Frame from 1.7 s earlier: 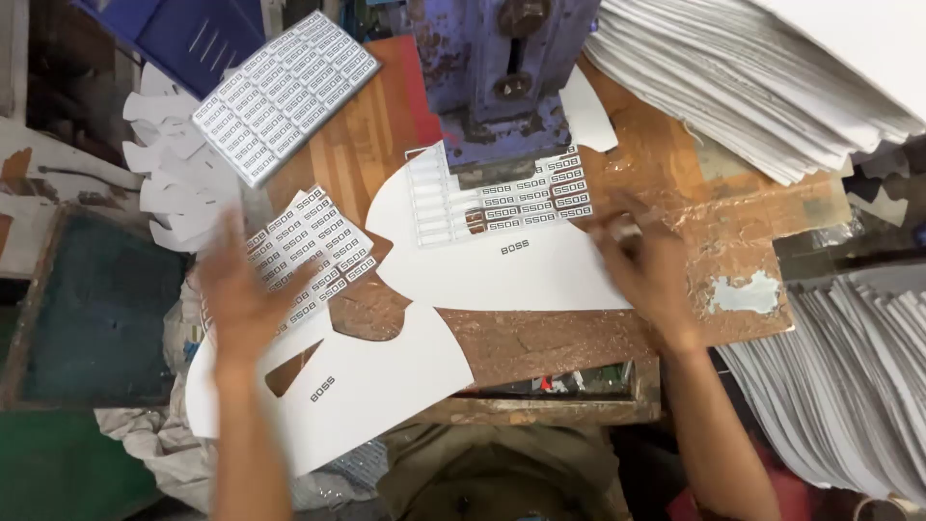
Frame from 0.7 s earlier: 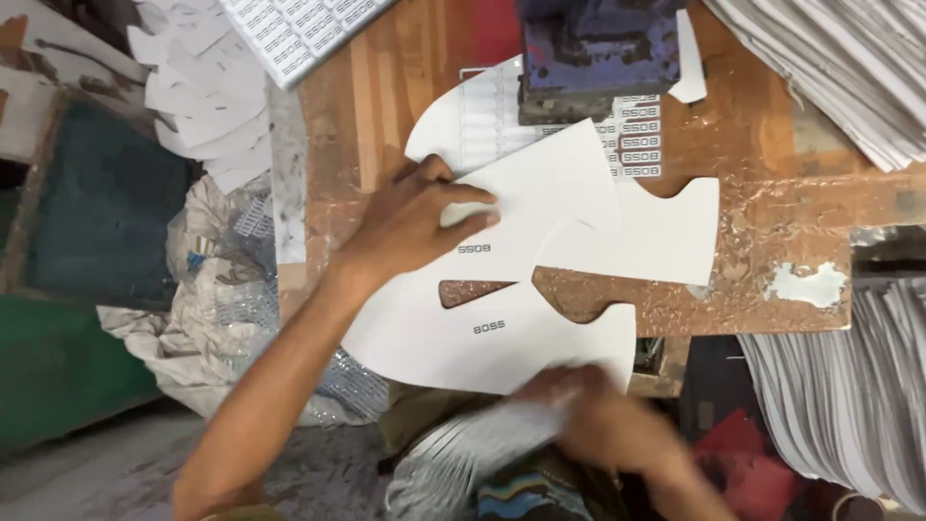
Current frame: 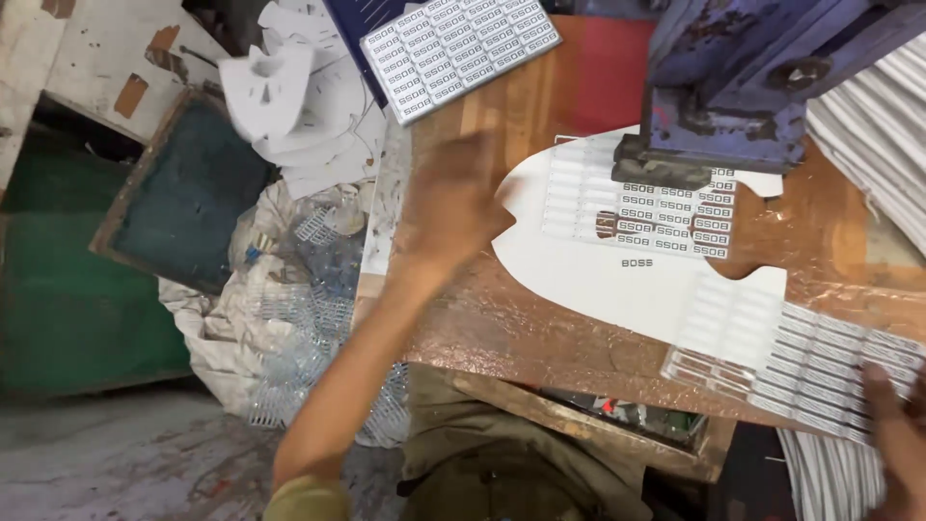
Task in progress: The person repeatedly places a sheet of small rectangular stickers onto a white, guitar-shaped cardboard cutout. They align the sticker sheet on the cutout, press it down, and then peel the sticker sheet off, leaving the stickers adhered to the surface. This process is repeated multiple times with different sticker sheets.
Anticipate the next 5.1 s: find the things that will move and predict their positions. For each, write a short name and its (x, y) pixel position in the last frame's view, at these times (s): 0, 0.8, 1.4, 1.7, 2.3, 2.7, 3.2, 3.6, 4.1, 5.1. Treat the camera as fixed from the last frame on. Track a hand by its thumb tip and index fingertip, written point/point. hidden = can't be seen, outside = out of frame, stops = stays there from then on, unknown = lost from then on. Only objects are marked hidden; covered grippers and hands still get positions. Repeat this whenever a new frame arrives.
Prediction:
white cardboard cutout: (622, 246) (407, 308) stops
white cardboard cutout: hidden outside (656, 321) (635, 238) (659, 237) (637, 245) (643, 250) (637, 245) stops
clear BOSS sticker sheet: (796, 355) outside outside outside (922, 329) (887, 399) (692, 223) (688, 222) (688, 225) (672, 218)
clear BOSS sticker sheet: (637, 203) (399, 288) stops
left hand: (511, 194)/(493, 130) (364, 259)/(315, 198) (611, 295)/(586, 209) (591, 197)/(559, 130) (600, 225)/(580, 160) (578, 259)/(583, 198) (578, 250)/(565, 169) (568, 251)/(593, 196) (570, 250)/(593, 196) (389, 248)/(372, 171)
right hand: (869, 371)/(875, 379) outside (704, 315)/(740, 255) (671, 218)/(707, 203) (814, 336)/(919, 321) outside (704, 226)/(726, 184) (713, 234)/(751, 176) (711, 237)/(747, 178) (735, 304)/(763, 261)

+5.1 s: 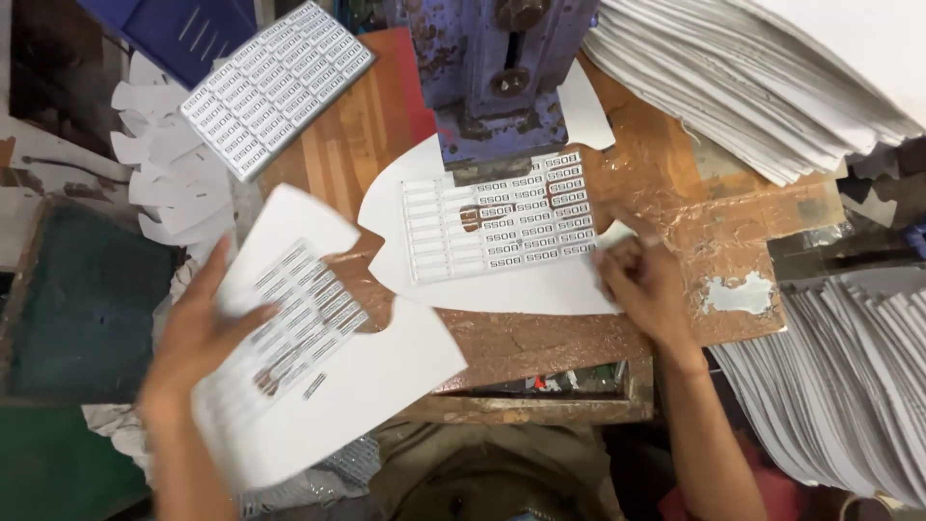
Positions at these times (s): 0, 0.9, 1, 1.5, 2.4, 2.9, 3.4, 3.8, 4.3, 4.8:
white cardboard cutout: (304, 355) (466, 289) (457, 282) (148, 191) hidden hidden hidden hidden hidden hidden
white cardboard cutout: (492, 232) (492, 232) (492, 232) (492, 232) (311, 344) (301, 341) stops
white cardboard cutout: hidden hidden hidden hidden outside (520, 285) (504, 221) (508, 230) (503, 233) (502, 221)
clear BOSS sticker sheet: (496, 217) (496, 217) (496, 217) (496, 217) (311, 358) (289, 362) stops
clear BOSS sticker sheet: (282, 340) (408, 490) (480, 414) (667, 262) (718, 283) (718, 283) (718, 283) (726, 298) (485, 243) (493, 179)
left hand: (273, 306)/(228, 238) (439, 242)/(443, 244) (414, 259)/(415, 236) (266, 268)/(259, 254) (293, 315)/(242, 270) (485, 276)/(453, 204) (477, 204)/(425, 144) (470, 235)/(443, 189) (472, 247)/(452, 189) (446, 229)/(412, 169)
right hand: (597, 258)/(609, 212) (520, 410)/(515, 402) (582, 342)/(579, 332) (724, 258)/(730, 263) (912, 34)/(907, 37) (600, 327)/(604, 294) (542, 211)/(559, 150) (747, 306)/(788, 301) (590, 252)/(590, 225) (559, 170)/(574, 143)

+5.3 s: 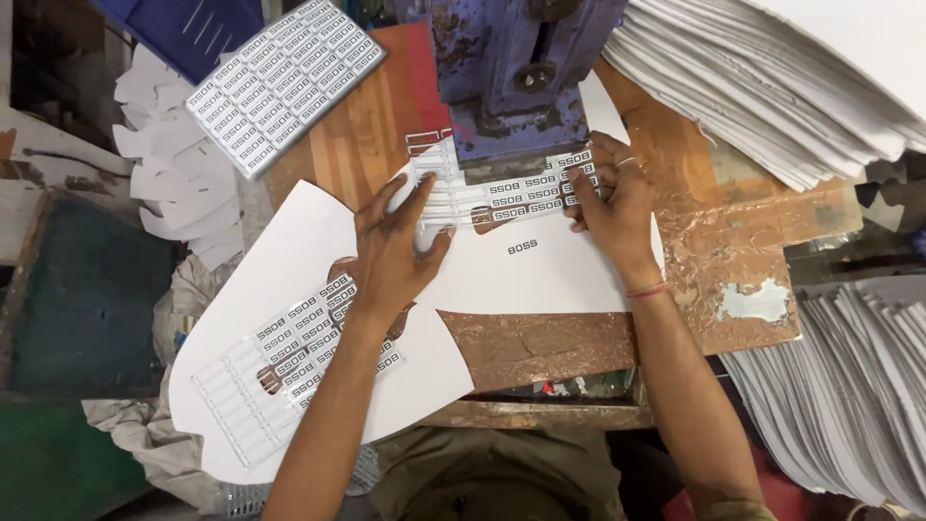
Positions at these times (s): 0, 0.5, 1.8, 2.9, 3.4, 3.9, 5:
white cardboard cutout: (297, 347) (297, 347) (453, 350) (105, 210) hidden hidden hidden
white cardboard cutout: (506, 232) (506, 232) (506, 232) (506, 232) (517, 213) (312, 355) (303, 351)
clear BOSS sticker sheet: (287, 369) (287, 369) (452, 372) (657, 274) (732, 291) stops
clear BOSS sticker sheet: (502, 184) (503, 184) (502, 184) (502, 184) (510, 164) (267, 326) (269, 329)
left hand: (449, 229)/(429, 174) (449, 230)/(428, 173) (416, 316)/(392, 282) (271, 281)/(247, 245) (449, 164)/(410, 118) (334, 291)/(282, 236) (482, 211)/(442, 152)
right hand: (573, 170)/(591, 138) (572, 173)/(589, 142) (503, 353)/(526, 278) (730, 260)/(741, 252) unknown

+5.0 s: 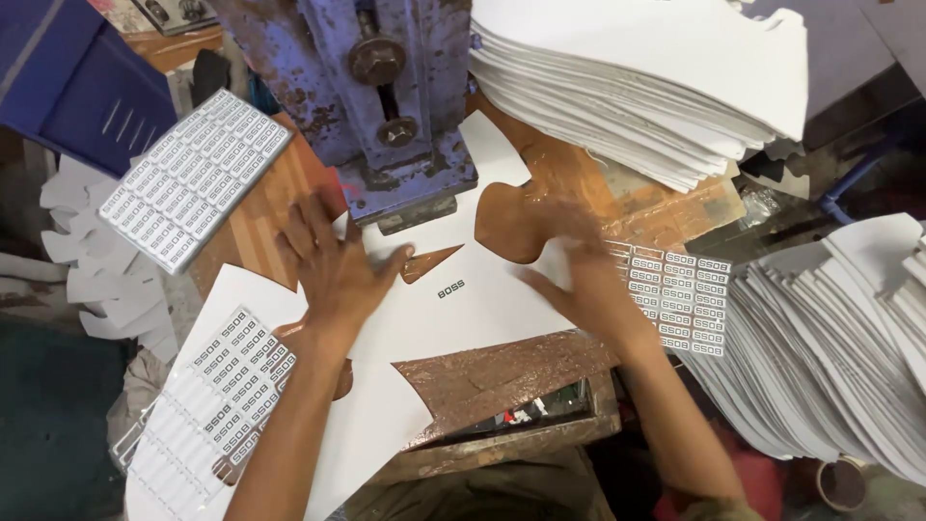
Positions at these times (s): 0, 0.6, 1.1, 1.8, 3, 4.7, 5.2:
white cardboard cutout: (253, 420) (253, 420) (253, 420) (253, 420) (260, 466) hidden hidden
white cardboard cutout: (434, 268) (423, 262) (429, 270) (429, 270) (429, 270) (437, 272) (239, 431)
clear BOSS sticker sheet: (658, 294) (511, 278) (426, 247) (423, 252) (417, 247) (428, 252) (233, 441)
clear BOSS sticker sheet: (210, 412) (210, 412) (210, 412) (210, 412) (220, 481) (633, 299) (633, 299)
left hand: (409, 253)/(361, 205) (396, 291)/(376, 243) (384, 295)/(365, 246) (380, 299)/(365, 250) (209, 463)/(179, 409) (377, 222)/(351, 196) (227, 399)/(170, 354)
right hand: (530, 267)/(552, 211) (592, 283)/(600, 276) (491, 244)/(493, 188) (495, 245)/(500, 182) (498, 411)/(493, 389) (696, 124)/(718, 84) (704, 123)/(710, 68)

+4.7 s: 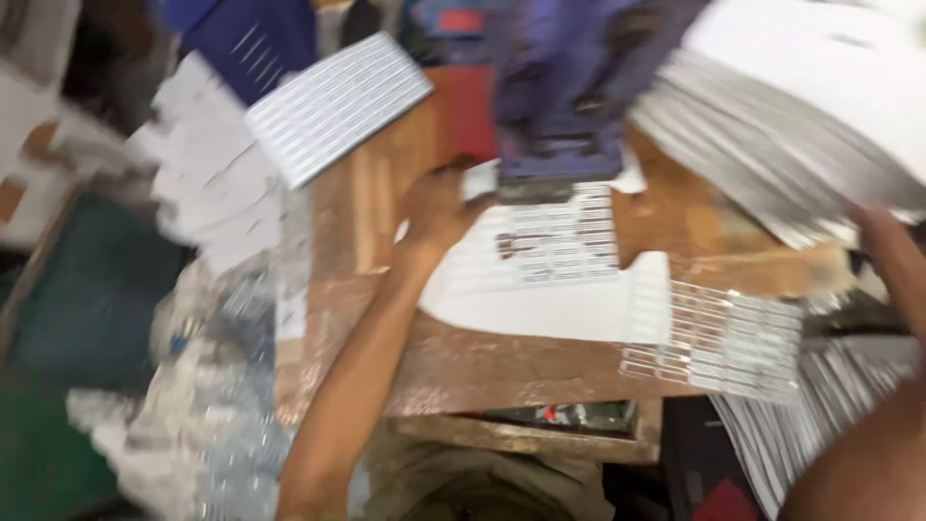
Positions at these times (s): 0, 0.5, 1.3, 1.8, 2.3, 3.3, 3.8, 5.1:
white cardboard cutout: (528, 260) (317, 354) (318, 341) (318, 341) (318, 341) (318, 341) (318, 341) (315, 396)
white cardboard cutout: hidden outside (544, 255) (549, 261) (537, 259) (545, 250) stops
clear BOSS sticker sheet: (532, 239) (320, 360) (304, 347) (304, 347) (304, 347) (304, 347) (304, 347) (316, 413)
clear BOSS sticker sheet: (712, 342) (712, 342) (712, 342) (749, 362) (512, 277) (540, 201) (538, 196) (532, 203)
left hand: (491, 197)/(472, 166) (321, 320)/(284, 264) (521, 231)/(483, 162) (500, 257)/(485, 208) (487, 266)/(486, 217) (480, 247)/(482, 210) (478, 247)/(478, 208) (264, 361)/(253, 348)
right hand: (867, 181)/(896, 148) (874, 182)/(899, 129) (577, 247)/(604, 190) (785, 372)/(834, 391) (616, 299)/(619, 267) (601, 199)/(625, 167) (601, 196)/(626, 162) (617, 374)/(625, 353)

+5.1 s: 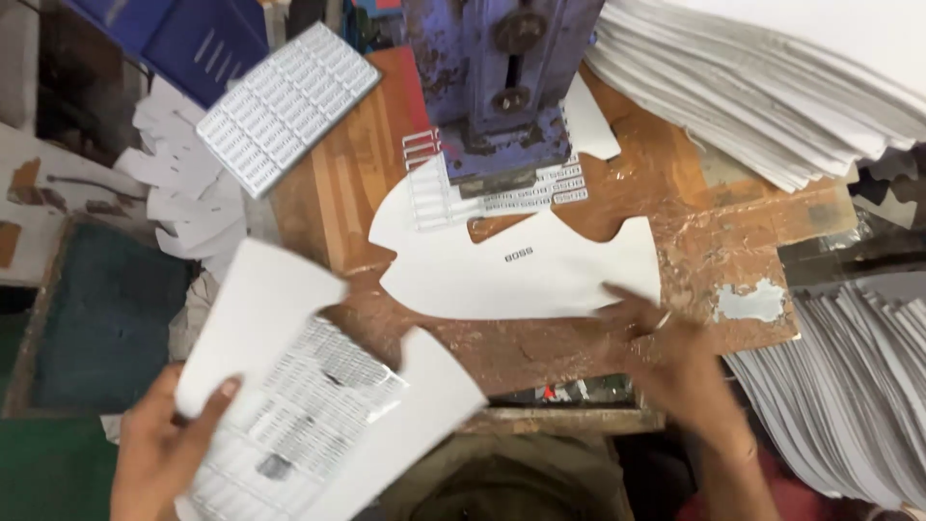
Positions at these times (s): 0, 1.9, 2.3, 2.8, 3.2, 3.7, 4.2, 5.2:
white cardboard cutout: (506, 234) (496, 250) (330, 369) (321, 370) stops
white cardboard cutout: (803, 36) (803, 36) (817, 3) outside (527, 315) (523, 236) (522, 239) (518, 252)
clear BOSS sticker sheet: (297, 427) (723, 316) (723, 316) (723, 316) (723, 316) (723, 316) (830, 344) (511, 215)
clear BOSS sticker sheet: (495, 185) (469, 186) (297, 329) (281, 328) stops
left hand: (245, 379)/(233, 367) (417, 216)/(383, 186) (263, 361)/(176, 319) (397, 258)/(388, 200) (515, 316)/(470, 231) (494, 213)/(460, 161) (482, 266)/(460, 208) (454, 255)/(445, 207)

